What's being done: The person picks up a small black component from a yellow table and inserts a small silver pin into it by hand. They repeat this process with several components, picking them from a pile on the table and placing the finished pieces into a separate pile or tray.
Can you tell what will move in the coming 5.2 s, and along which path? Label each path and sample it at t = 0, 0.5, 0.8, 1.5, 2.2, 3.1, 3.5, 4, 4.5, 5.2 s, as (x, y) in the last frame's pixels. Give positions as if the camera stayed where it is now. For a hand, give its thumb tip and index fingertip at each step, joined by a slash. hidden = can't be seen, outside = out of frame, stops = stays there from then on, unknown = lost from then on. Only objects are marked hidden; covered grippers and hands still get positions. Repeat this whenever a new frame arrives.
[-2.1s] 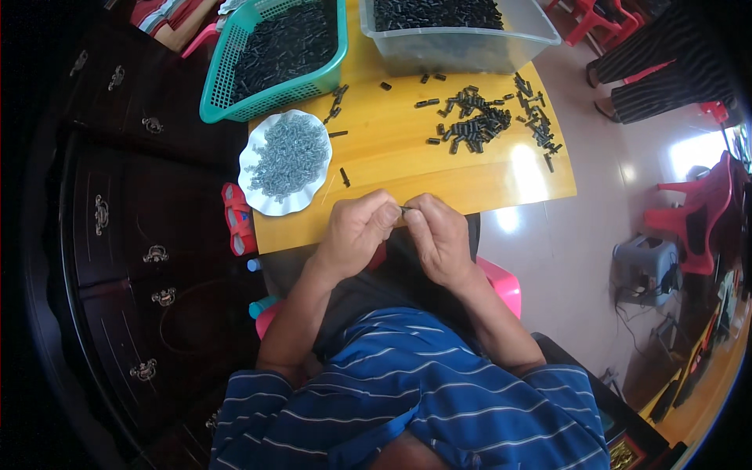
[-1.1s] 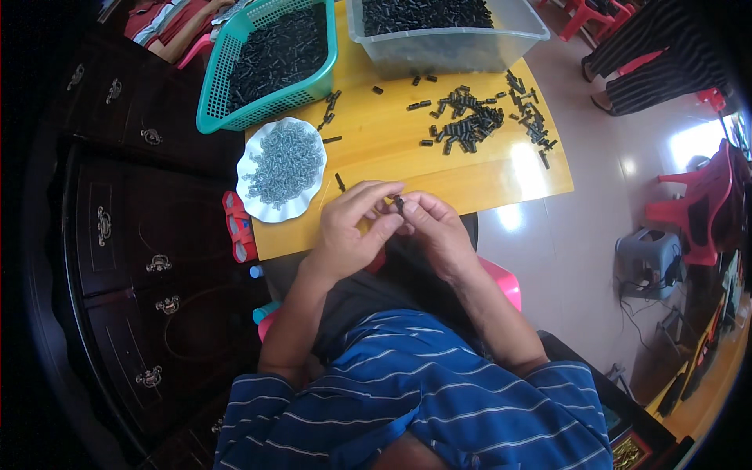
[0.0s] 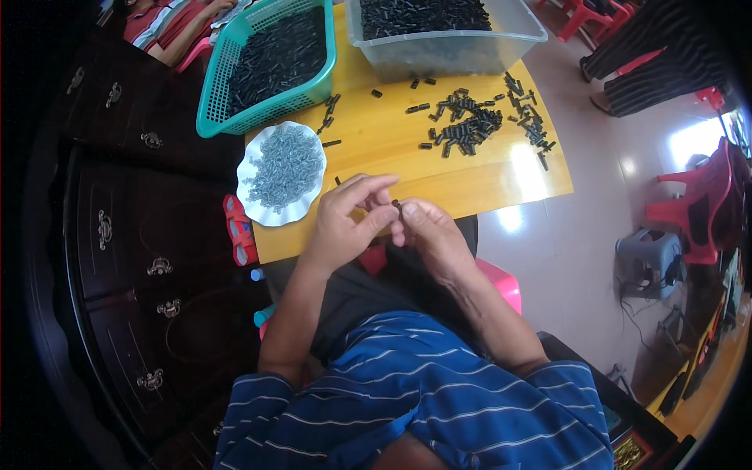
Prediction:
small black cylindrical component: (425, 146) (425, 146) (425, 146) (425, 146) (425, 146) (415, 157) (434, 186) (412, 204) stops
left hand: (395, 213)/(397, 189) (404, 217)/(404, 194) (402, 214)/(403, 195) (373, 202)/(377, 195) (334, 179)/(339, 164) (409, 160)/(407, 156) (423, 185)/(422, 178) (485, 141)/(483, 133) (482, 138)/(478, 140) (478, 129)/(480, 124)
right hand: (407, 202)/(390, 216) (417, 196)/(395, 202) (416, 194)/(394, 201) (402, 209)/(388, 222) (403, 206)/(396, 219) (433, 185)/(424, 183) (438, 183)/(431, 186) (415, 195)/(407, 200) (407, 186)/(399, 194) (408, 195)/(403, 200)

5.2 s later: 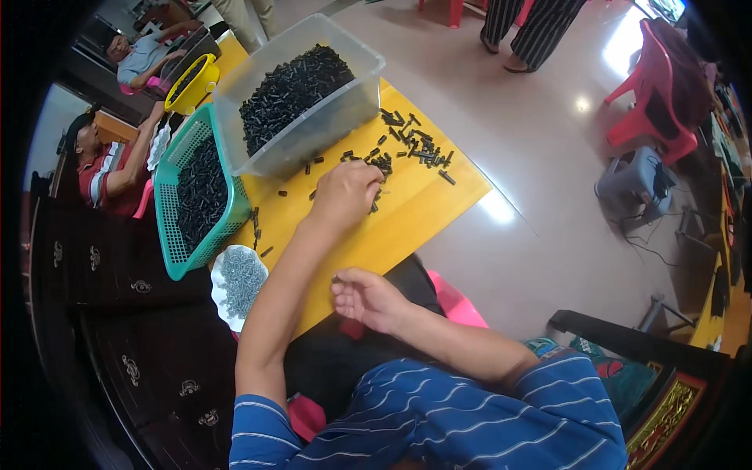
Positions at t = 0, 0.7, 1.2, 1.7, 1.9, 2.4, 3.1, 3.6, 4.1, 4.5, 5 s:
small black cylindrical component: (335, 280) (333, 275) (329, 282) (332, 276) (330, 281) (323, 290) (334, 287) (333, 285) (333, 281) (325, 286) (324, 298)
thin black plunger piece: hidden hidden hidden hidden hidden hidden hidden hidden hidden (305, 276) (324, 297)
left hand: (377, 181)/(377, 176) (370, 189)/(368, 188) (314, 267)/(311, 264) (313, 278)/(310, 277) (320, 282)/(316, 278) (322, 285)/(317, 278) (327, 224)/(324, 214) (338, 192)/(337, 179) (310, 214)/(310, 204) (298, 276)/(299, 273) (316, 298)/(316, 293)

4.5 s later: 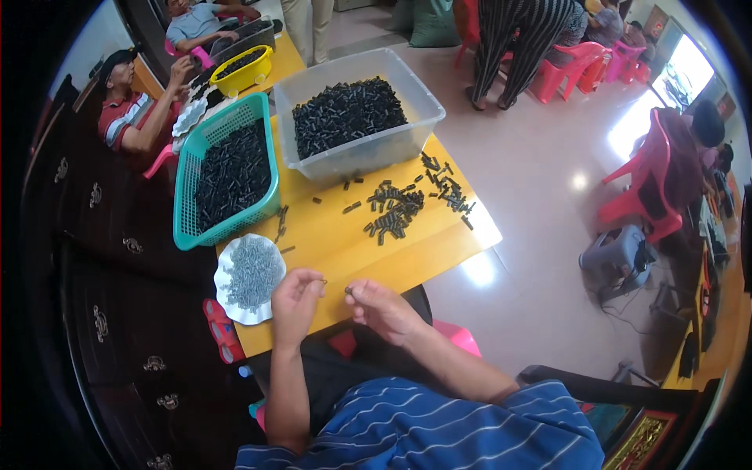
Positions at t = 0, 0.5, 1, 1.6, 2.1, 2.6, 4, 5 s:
thin black plunger piece: (323, 280) (341, 302) (337, 299) (343, 300) (343, 295) (344, 291) hidden hidden
left hand: (316, 279)/(318, 276) (333, 302)/(334, 297) (328, 298)/(330, 293) (335, 299)/(336, 293) (335, 298)/(339, 291) (347, 303)/(345, 277) (349, 300)/(350, 285) (260, 236)/(255, 215)
right hand: (357, 286)/(351, 287) (352, 290)/(349, 292) (352, 293)/(349, 294) (355, 290)/(355, 293) (352, 295)/(350, 297) (352, 293)/(345, 294) (358, 290)/(345, 295) (348, 299)/(341, 300)

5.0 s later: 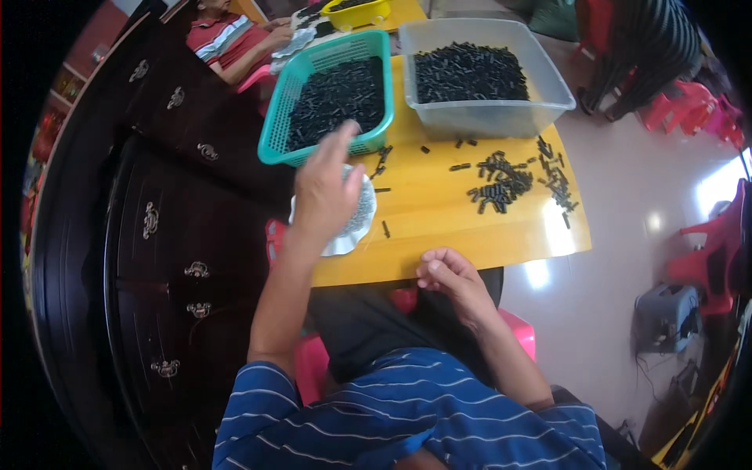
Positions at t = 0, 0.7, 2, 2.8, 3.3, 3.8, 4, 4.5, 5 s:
left hand: (363, 168)/(364, 144) (473, 201)/(476, 186) (382, 198)/(383, 190) (356, 228)/(354, 225) (363, 233)/(358, 226) (365, 233)/(362, 229) (364, 232)/(361, 228) stops
right hand: (432, 259)/(424, 257) (456, 243)/(451, 242) stops

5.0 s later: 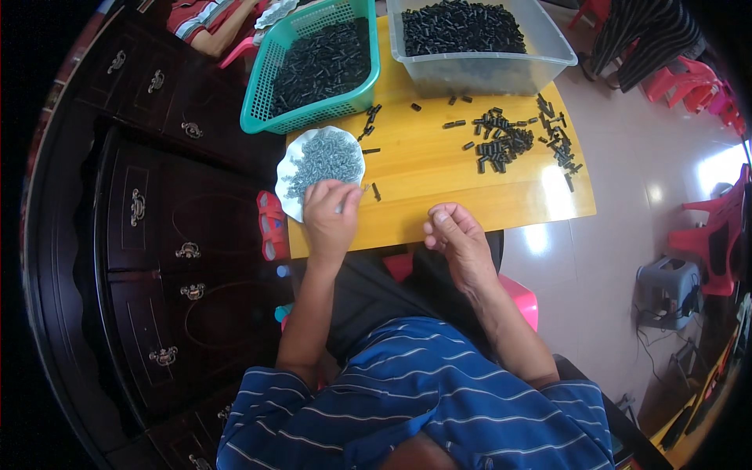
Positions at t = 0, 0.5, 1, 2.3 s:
left hand: (357, 190)/(352, 186) (406, 227)/(409, 216) (414, 235)/(414, 225) (424, 216)/(426, 207)
right hand: (439, 209)/(434, 212) (428, 221)/(417, 223) (425, 225)/(418, 235) (437, 212)/(428, 220)

